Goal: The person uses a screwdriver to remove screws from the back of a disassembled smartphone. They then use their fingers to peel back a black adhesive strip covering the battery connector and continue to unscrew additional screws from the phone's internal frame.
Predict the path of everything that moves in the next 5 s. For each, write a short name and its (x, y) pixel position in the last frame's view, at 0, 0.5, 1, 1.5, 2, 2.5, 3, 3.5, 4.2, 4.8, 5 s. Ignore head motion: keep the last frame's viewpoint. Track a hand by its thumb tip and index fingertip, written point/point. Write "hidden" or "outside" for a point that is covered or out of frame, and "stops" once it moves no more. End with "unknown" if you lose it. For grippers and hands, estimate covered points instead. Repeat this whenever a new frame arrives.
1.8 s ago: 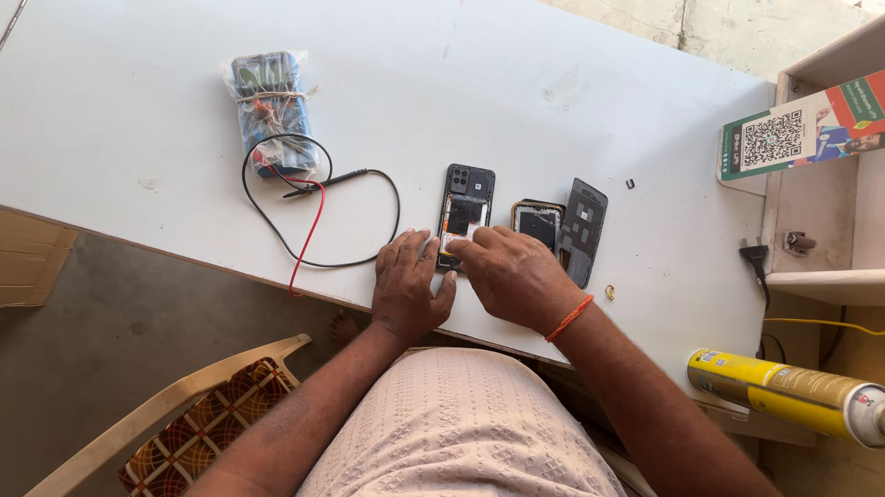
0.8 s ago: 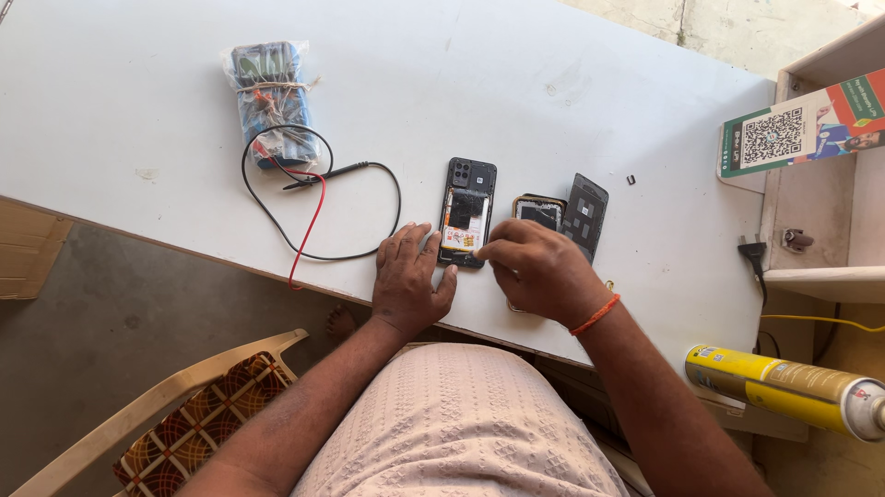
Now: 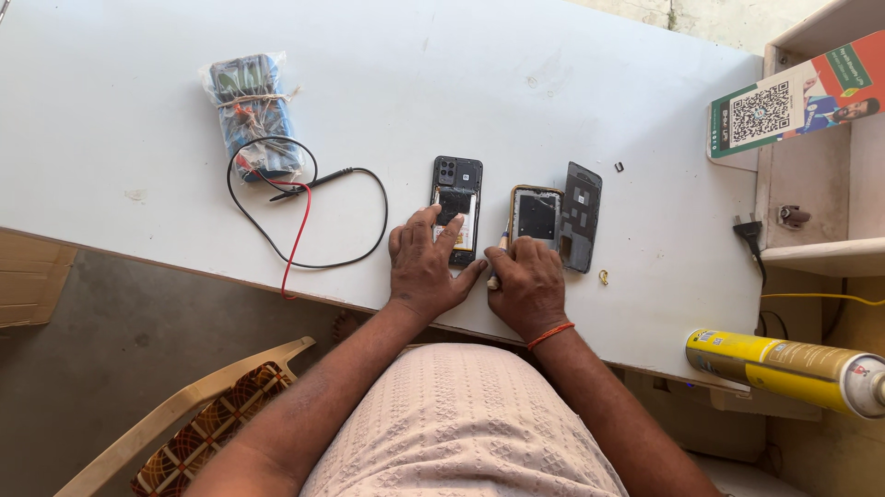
black smartphone body with exposed battery: (455, 210) (451, 209) (438, 204) (464, 216) (479, 200) (486, 199) (485, 199) (447, 211) (461, 241) (461, 248) (461, 250)
phone display assembly in case with orange flex cable: (534, 232) (572, 224) stops
dark grey phone back cover: (581, 217) (619, 212) stops
small blue-handled screwdriver: (502, 247) (537, 237) (529, 215) (529, 215) (529, 215) (529, 215) (529, 215) (529, 215) hidden hidden hidden
left hand: (482, 262)/(459, 216) (467, 262)/(428, 201) (433, 246)/(436, 241) (449, 244)/(465, 242) (451, 208)/(448, 200) (420, 203)/(436, 196) (429, 211)/(426, 199) (438, 216)/(466, 218) (433, 221)/(476, 234) (436, 227)/(482, 241) (434, 231)/(484, 242)
right hand: (498, 270)/(491, 256) (526, 273)/(527, 243) (476, 273)/(476, 246) (490, 244)/(484, 250) (505, 231)/(501, 230) (508, 230)/(504, 229) (507, 231)/(503, 228) (453, 277)/(455, 256) (466, 231)/(475, 212) (487, 226)/(491, 227) (492, 228)/(494, 229)

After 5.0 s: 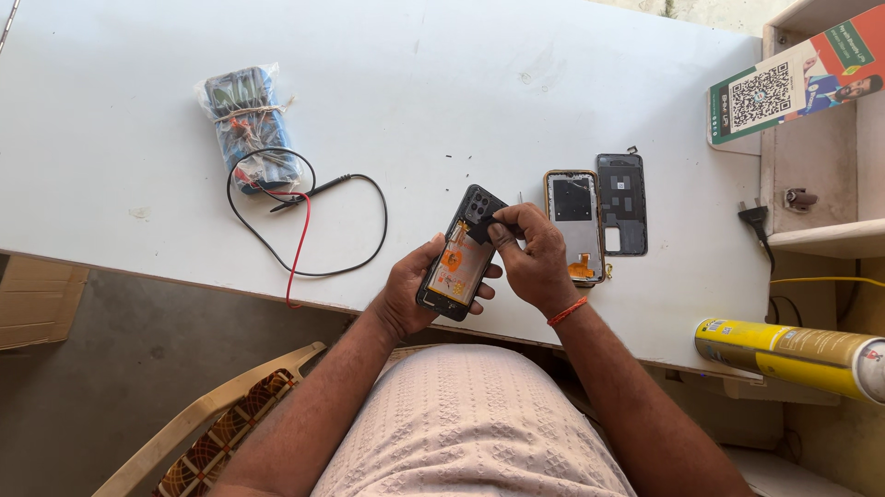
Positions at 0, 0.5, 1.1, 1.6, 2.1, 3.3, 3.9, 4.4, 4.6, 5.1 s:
black smartphone body with exposed battery: (462, 251) (463, 252) (453, 262) (454, 267) (452, 265) (454, 264) (467, 255) (468, 257) (465, 262) (455, 264)
left hand: (435, 233)/(486, 242) (437, 236)/(481, 246) (440, 247)/(477, 255) (444, 260)/(481, 256) (442, 256)/(481, 256) (442, 256)/(480, 254) (470, 264)/(467, 225) (472, 266)/(479, 242) (465, 262)/(480, 267) (449, 269)/(477, 259)
right hand: (493, 227)/(495, 228) (475, 233)/(487, 197) (484, 233)/(471, 214) (487, 234)/(478, 219) (486, 232)/(475, 213) (491, 235)/(481, 218) (496, 234)/(501, 197) (490, 244)/(502, 203) (484, 247)/(500, 212) (492, 229)/(502, 209)

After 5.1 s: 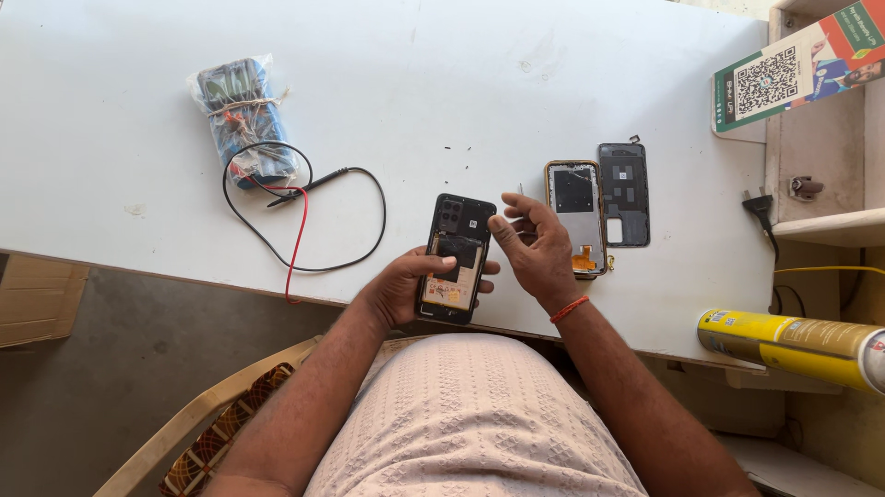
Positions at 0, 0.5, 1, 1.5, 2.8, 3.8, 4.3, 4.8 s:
left hand: (449, 263)/(477, 252) (467, 242)/(462, 237) (465, 248)/(462, 241) (472, 261)/(463, 240) (452, 226)/(472, 250) (447, 224)/(470, 242) stops
right hand: (492, 222)/(502, 201) (477, 256)/(480, 264) (485, 251)/(476, 262) (487, 251)/(477, 261) (489, 258)/(477, 267) (489, 253)/(485, 257) (496, 244)/(489, 258) (493, 245)/(487, 258)

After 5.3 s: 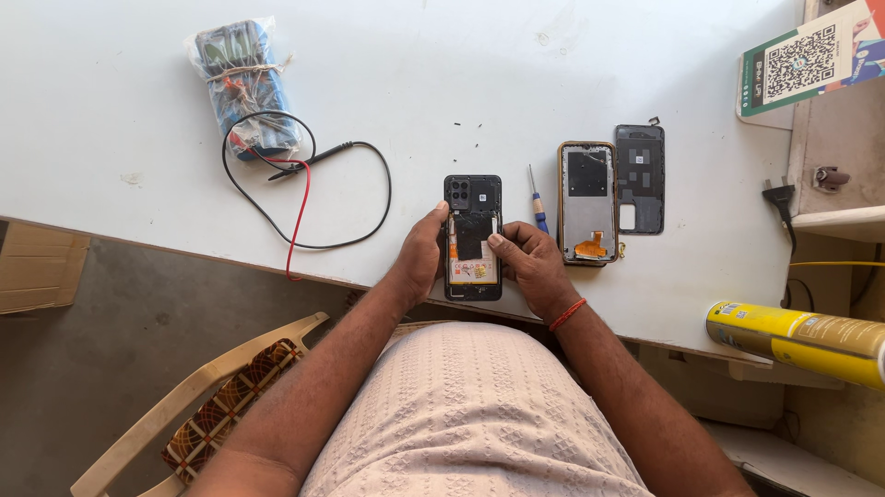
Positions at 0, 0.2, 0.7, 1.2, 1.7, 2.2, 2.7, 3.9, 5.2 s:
black smartphone body with exposed battery: (473, 237) (472, 239) (469, 249) (491, 242) (490, 243) (486, 244) (459, 219) (412, 189) (432, 192)
left hand: (442, 202)/(476, 219) (431, 197)/(476, 219) (447, 200)/(466, 214) (489, 223)/(479, 183) (462, 196)/(471, 187) (456, 201)/(466, 196) (449, 203)/(449, 202) (410, 178)/(408, 166) (436, 227)/(388, 170)
right hand: (490, 231)/(484, 239) (491, 232)/(485, 239) (487, 240)/(480, 247) (514, 229)/(499, 234) (512, 231)/(500, 236) (509, 232)/(499, 237) (482, 218)/(473, 226) (474, 235)/(482, 241) (487, 241)/(493, 241)

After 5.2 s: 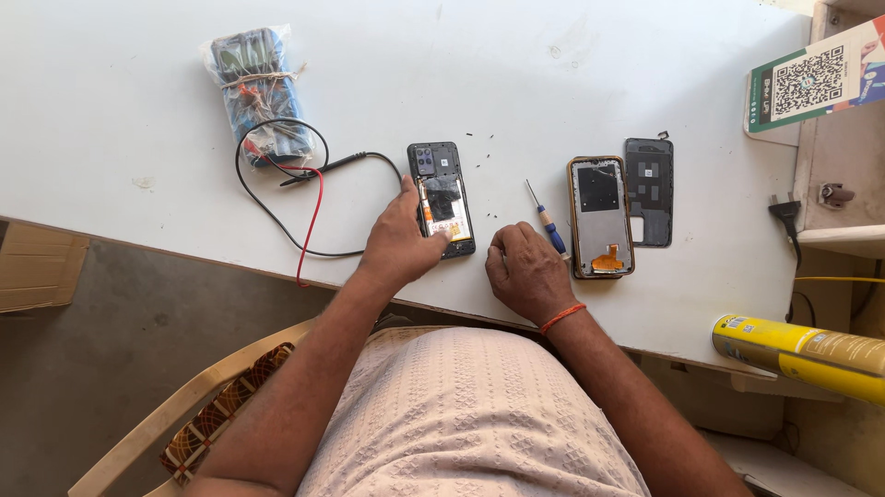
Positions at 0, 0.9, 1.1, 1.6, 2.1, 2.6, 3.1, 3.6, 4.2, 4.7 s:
left hand: (444, 235)/(397, 177) (454, 267)/(422, 199) (455, 267)/(423, 199) (454, 265)/(439, 216) (449, 263)/(442, 223) (450, 262)/(443, 228) (453, 262)/(443, 229) (450, 262)/(441, 229) stops
right hand: (494, 250)/(500, 250) (483, 249)/(489, 246) (482, 248)/(487, 247) (487, 262)/(481, 251) (498, 249)/(497, 236) (500, 215)/(502, 216) (484, 242)/(487, 238) (476, 246)/(476, 243) stops

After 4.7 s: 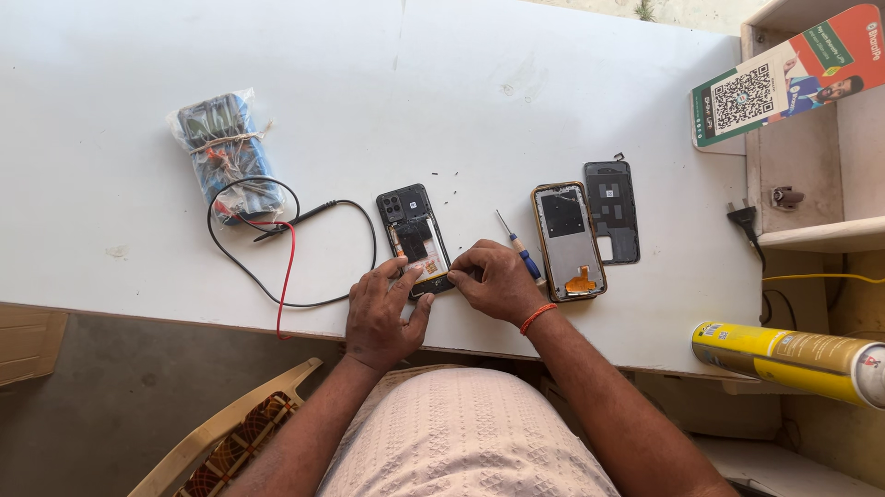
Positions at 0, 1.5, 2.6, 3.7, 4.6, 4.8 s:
small blue-handled screwdriver: (519, 247) (499, 283) (464, 266) (445, 278) (483, 273) (477, 277)
left hand: (427, 298)/(417, 269) (431, 297)/(422, 269) (433, 296)/(424, 268) (436, 297)/(422, 278) (434, 302)/(447, 288) (432, 299)/(441, 286)
right hand: (452, 277)/(455, 275) (500, 295)/(502, 280) (462, 273)/(468, 267) (457, 287)/(456, 279) (487, 278)/(481, 269) (481, 285)/(478, 276)

